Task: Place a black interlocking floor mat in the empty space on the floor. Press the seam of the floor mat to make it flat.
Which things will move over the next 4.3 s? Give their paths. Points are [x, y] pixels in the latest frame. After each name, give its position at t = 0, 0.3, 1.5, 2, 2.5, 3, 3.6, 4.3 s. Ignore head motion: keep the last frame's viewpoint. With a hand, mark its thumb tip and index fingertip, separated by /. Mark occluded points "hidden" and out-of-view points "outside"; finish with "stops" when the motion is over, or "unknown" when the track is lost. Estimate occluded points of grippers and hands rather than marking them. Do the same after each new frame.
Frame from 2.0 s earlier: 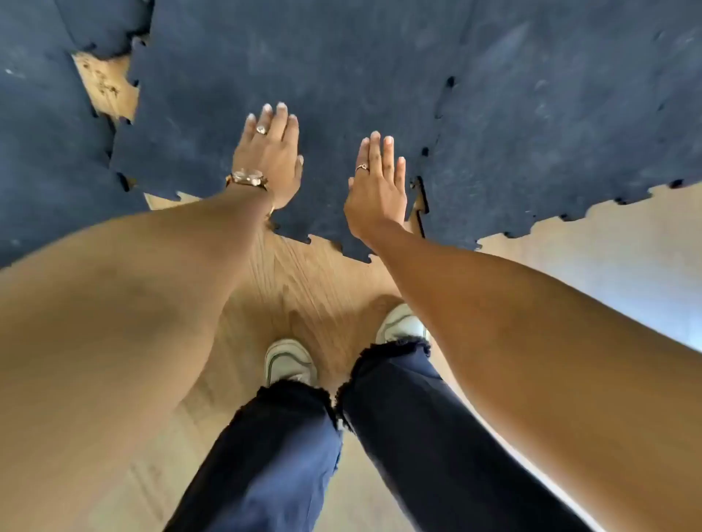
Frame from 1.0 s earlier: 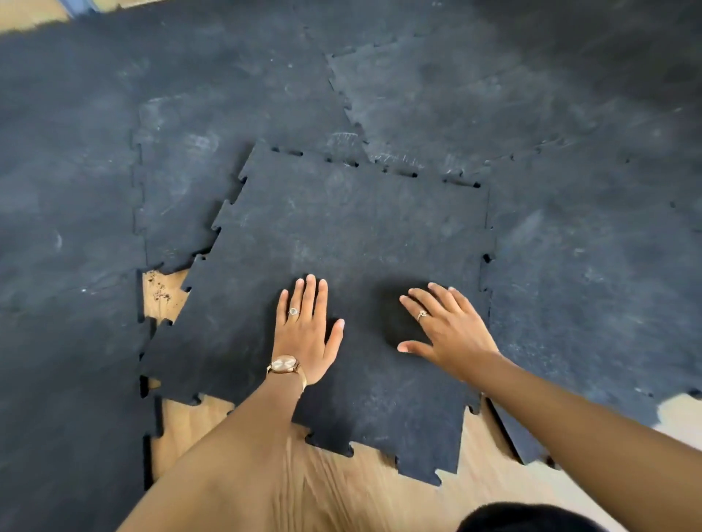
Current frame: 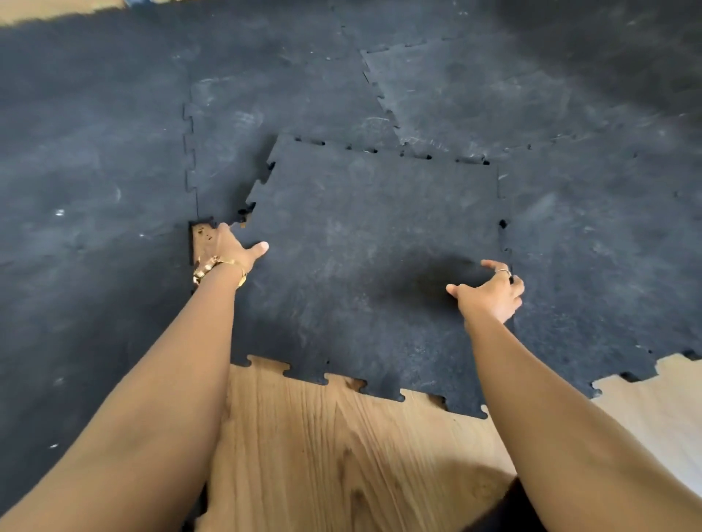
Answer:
black interlocking floor mat: [367, 261] [365, 282] [336, 308] [333, 309] [329, 304] stops
left hand: [267, 244]/[228, 231] [259, 287]/[219, 274] [398, 229]/[370, 197] [397, 261]/[372, 193] [397, 249]/[374, 197] [446, 253]/[432, 227] [413, 239]/[399, 215] [380, 230]/[346, 215]
right hand: [450, 287]/[482, 266] [462, 256]/[507, 260] [442, 266]/[475, 260] [409, 285]/[462, 238] [429, 294]/[471, 267] [448, 324]/[473, 281] [497, 254]/[537, 240] [428, 217]/[443, 191]

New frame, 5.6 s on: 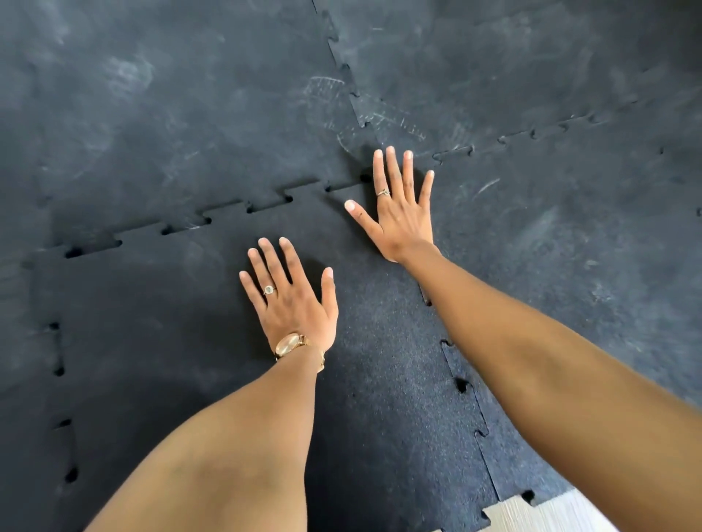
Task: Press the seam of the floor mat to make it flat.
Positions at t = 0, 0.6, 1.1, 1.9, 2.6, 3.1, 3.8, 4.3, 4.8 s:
left hand: [324, 270]/[278, 244] [323, 272]/[279, 245] [324, 271]/[280, 244] [325, 272]/[281, 246] [241, 248]/[187, 220] [237, 244]/[174, 215] [131, 300]/[73, 284] [136, 298]/[78, 282] [109, 290]/[93, 286]
right hand: [353, 202]/[384, 156] [316, 120]/[341, 84] [254, 95]/[287, 44] [234, 106]/[267, 95] [258, 151]/[280, 115] [176, 138]/[193, 106] [193, 170]/[221, 133] [89, 190]/[124, 147] [88, 190]/[125, 149]

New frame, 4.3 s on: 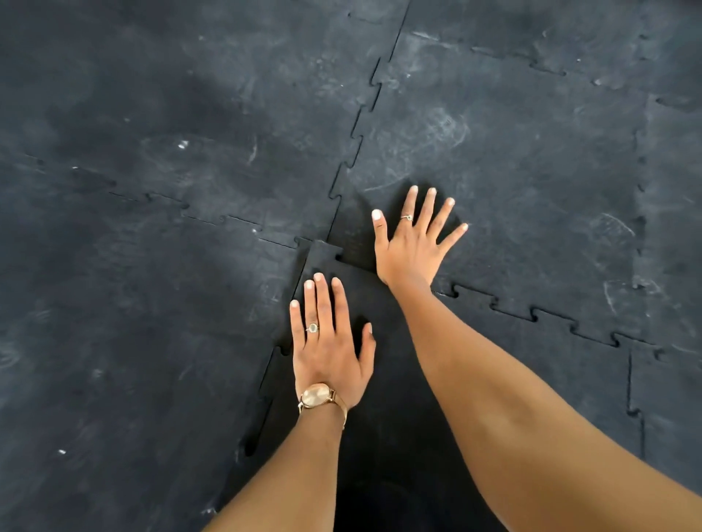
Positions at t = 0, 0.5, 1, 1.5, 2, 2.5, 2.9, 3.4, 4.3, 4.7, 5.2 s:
left hand: [364, 326]/[331, 284] [352, 308]/[333, 290] [333, 202]/[307, 169] [340, 201]/[312, 170] [369, 198]/[365, 154] [365, 257]/[366, 207] [366, 263]/[367, 217] [351, 281]/[342, 232] [315, 363]/[274, 288] [329, 366]/[306, 302] [315, 443]/[293, 364]
right hand: [380, 214]/[420, 191] [379, 214]/[418, 192] [383, 215]/[418, 195] [388, 301]/[432, 287] [389, 301]/[433, 286] [389, 302]/[432, 287] [368, 363]/[418, 347] [367, 366]/[417, 350] [371, 369]/[415, 351] [359, 419]/[401, 394] [359, 416]/[399, 391]

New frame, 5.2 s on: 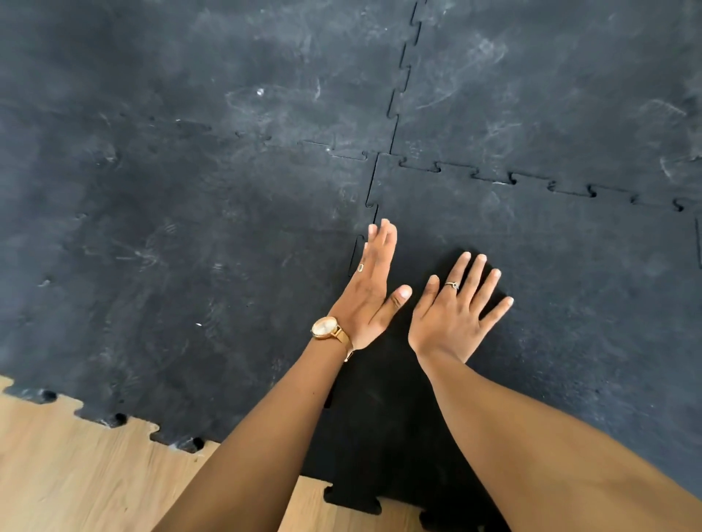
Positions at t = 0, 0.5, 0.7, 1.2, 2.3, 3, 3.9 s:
left hand: [410, 283]/[383, 226] [395, 310]/[357, 254] [369, 275]/[326, 236] [394, 288]/[348, 239] [375, 396]/[368, 350] [383, 394]/[371, 346] [386, 335]/[378, 299]
right hand: [439, 281]/[472, 259] [438, 281]/[471, 259] [438, 283]/[472, 261] [438, 281]/[472, 258] [435, 281]/[470, 260] [430, 345]/[460, 315] [430, 345]/[458, 316]

